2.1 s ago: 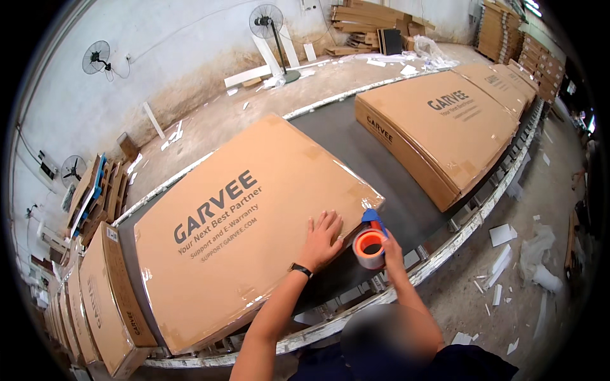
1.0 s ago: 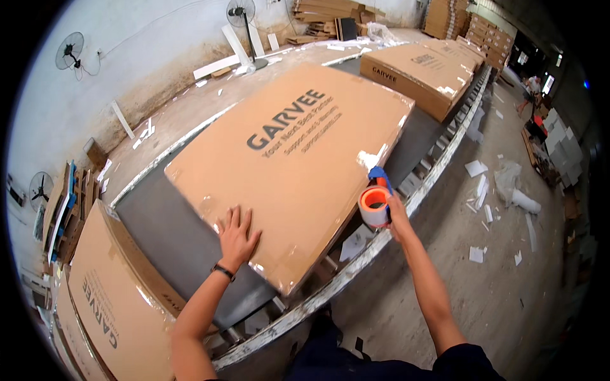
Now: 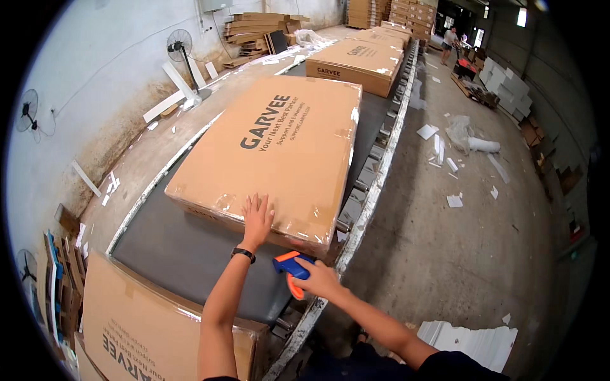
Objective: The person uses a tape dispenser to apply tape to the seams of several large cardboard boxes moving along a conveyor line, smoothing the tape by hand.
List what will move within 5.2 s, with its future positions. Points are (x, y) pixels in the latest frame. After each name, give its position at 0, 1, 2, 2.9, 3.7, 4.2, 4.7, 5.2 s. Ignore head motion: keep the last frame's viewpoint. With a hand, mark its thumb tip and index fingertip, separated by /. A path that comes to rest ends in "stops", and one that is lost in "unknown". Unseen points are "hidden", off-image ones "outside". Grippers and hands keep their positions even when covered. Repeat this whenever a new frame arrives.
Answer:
blue and orange tape dispenser: (294, 271) (442, 204) (390, 103) (369, 105) (393, 115) (424, 97) (403, 63) (397, 54)
large GARVEE cardboard box: (276, 152) (360, 60) (360, 60) (360, 60) (360, 60) (368, 61) (358, 65) (367, 57)
large GARVEE cardboard box: (148, 338) (276, 144) (279, 133) (281, 127) (295, 109) (302, 101) stops
left hand: (277, 216)/(270, 199) (343, 135)/(340, 124) (358, 105)/(354, 99) (326, 84)/(325, 84) (345, 86)/(340, 86) (377, 89)/(372, 93) (351, 76)/(339, 79) (362, 69)/(357, 74)
right hand: (294, 282)/(300, 261) (446, 203)/(446, 197) (397, 99)/(389, 102) (378, 101)/(370, 104) (401, 109)/(392, 114) (433, 96)/(424, 97) (411, 67)/(407, 66) (402, 55)/(400, 56)

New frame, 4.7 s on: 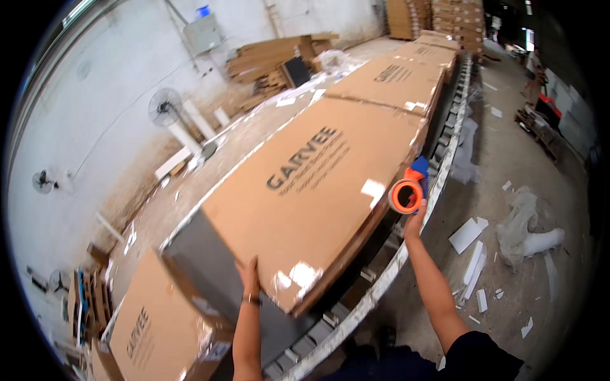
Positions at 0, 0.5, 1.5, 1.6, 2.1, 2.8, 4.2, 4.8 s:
blue and orange tape dispenser: (409, 189) (397, 158) (432, 350) (427, 361) (417, 349) (464, 334) (334, 330) (313, 336)
large GARVEE cardboard box: (310, 190) (332, 167) (306, 198) (311, 198) (320, 202) (326, 200) (321, 209) (320, 208)
left hand: (255, 257)/(241, 255) (268, 251)/(268, 251) (319, 279)/(311, 248) (338, 290)/(336, 265) (321, 309)/(346, 308) (324, 313)/(340, 303) (331, 314)/(352, 301) (334, 307)/(349, 281)
right hand: (425, 201)/(419, 193) (408, 165)/(410, 157) (447, 360)/(444, 347) (432, 378)/(431, 362) (425, 363)/(421, 347) (465, 349)/(466, 335) (339, 341)/(347, 326) (325, 338)/(327, 323)

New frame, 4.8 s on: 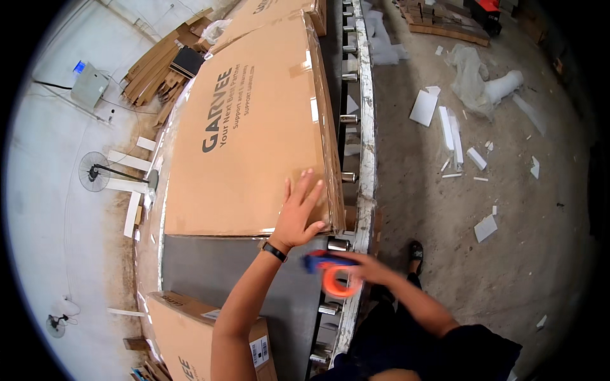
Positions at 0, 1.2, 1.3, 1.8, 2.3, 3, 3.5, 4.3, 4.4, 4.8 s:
blue and orange tape dispenser: (334, 271) (300, 260) (291, 257) (450, 251) (489, 199) (364, 102) (317, 114) (472, 134) (487, 173) (455, 115)
large GARVEE cardboard box: (250, 133) (245, 135) (248, 133) (240, 129) (248, 128) (258, 132) (266, 121) (291, 130) (315, 116) (310, 120)
left hand: (328, 222)/(325, 183) (329, 201)/(326, 171) (328, 201)/(324, 171) (344, 224)/(359, 210) (326, 240)/(340, 229) (172, 223)/(166, 231) (174, 227)/(181, 237) (319, 251)/(291, 243) (386, 218)/(358, 190) (408, 185)/(401, 158)
right hand: (347, 265)/(339, 248) (298, 258)/(300, 240) (288, 268)/(293, 249) (464, 245)/(453, 238) (508, 192)/(491, 192) (390, 98)/(372, 92) (334, 111)/(332, 97) (495, 133)/(480, 131) (506, 166)/(489, 164) (471, 136)/(465, 103)

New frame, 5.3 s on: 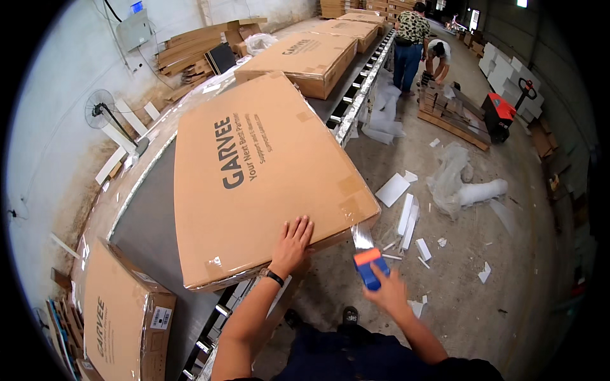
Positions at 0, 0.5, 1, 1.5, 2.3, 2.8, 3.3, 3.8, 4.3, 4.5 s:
blue and orange tape dispenser: (370, 267) (348, 271) (241, 274) (218, 264) (251, 316) (288, 257) (302, 285) (300, 307) (450, 211) (391, 216)
large GARVEE cardboard box: (259, 171) (267, 175) (236, 182) (216, 192) (228, 194) (240, 183) (246, 185) (253, 187) (277, 172) (300, 158)
left hand: (312, 250)/(312, 222) (307, 243)/(308, 219) (225, 285)/(210, 251) (219, 284)/(201, 258) (232, 285)/(213, 253) (272, 263)/(264, 237) unknown
right hand: (365, 279)/(374, 256) (341, 273)/(348, 262) (249, 296)/(251, 262) (212, 281)/(222, 259) (244, 313)/(257, 298) (282, 265)/(293, 244) (293, 299)/(303, 279) (300, 308)/(307, 297) (462, 220)/(451, 217) (406, 206)/(395, 204)

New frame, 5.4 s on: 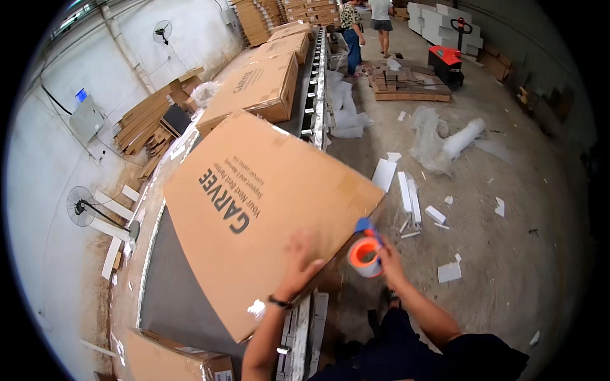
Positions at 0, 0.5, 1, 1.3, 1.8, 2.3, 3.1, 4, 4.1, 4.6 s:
blue and orange tape dispenser: (366, 250) (319, 298) (249, 365) (246, 369) (239, 333) (232, 328) (229, 326) (224, 340) (239, 351) (400, 338)
large GARVEE cardboard box: (262, 210) (239, 228) (228, 235) (225, 237) (221, 239) (234, 232) (234, 232) (234, 232) (234, 232) (225, 233)
large GARVEE cardboard box: (172, 362) (172, 362) (172, 362) (172, 362) (172, 362) (172, 362) outside outside stops
left hand: (318, 264)/(305, 236) (231, 294)/(222, 276) (230, 292)/(229, 275) (224, 288)/(230, 276) (217, 291)/(225, 280) (176, 322)/(186, 308) (207, 351)/(209, 350) (211, 351)/(207, 346) (224, 346)/(211, 338) (226, 312)/(218, 308)
right hand: (376, 248)/(377, 236) (325, 303)/(332, 288) (250, 374)/(261, 360) (246, 379)/(258, 365) (240, 334)/(248, 322) (230, 328)/(240, 317) (227, 324)/(240, 312) (230, 344)/(230, 329) (249, 353)/(246, 334) (428, 345)/(406, 334)

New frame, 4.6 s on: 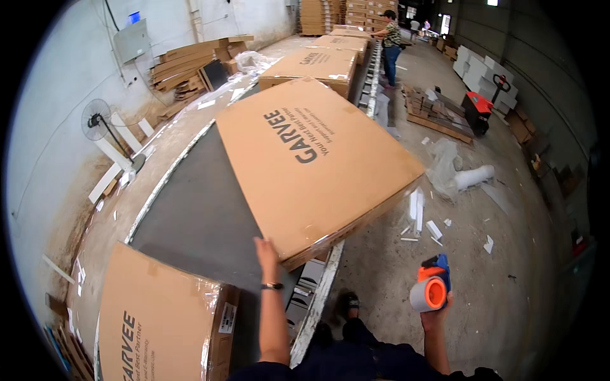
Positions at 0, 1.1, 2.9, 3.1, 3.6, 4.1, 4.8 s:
blue and orange tape dispenser: (431, 286) (477, 193) (375, 177) (367, 175) (362, 131) (358, 111) (349, 124)
large GARVEE cardboard box: (310, 162) (358, 146) (312, 139) (321, 123) (313, 124) stops
left hand: (274, 236)/(262, 232) (295, 261)/(280, 245) (276, 250)/(260, 256) (301, 222)/(281, 216) (359, 168)/(337, 156) (346, 151)/(332, 142) (350, 159)/(341, 160)
right hand: (453, 294)/(436, 283) (487, 197)/(474, 195) (395, 188)/(382, 190) (385, 184)/(372, 185) (363, 139)/(369, 140) (364, 114)/(356, 115) (352, 124)/(349, 125)

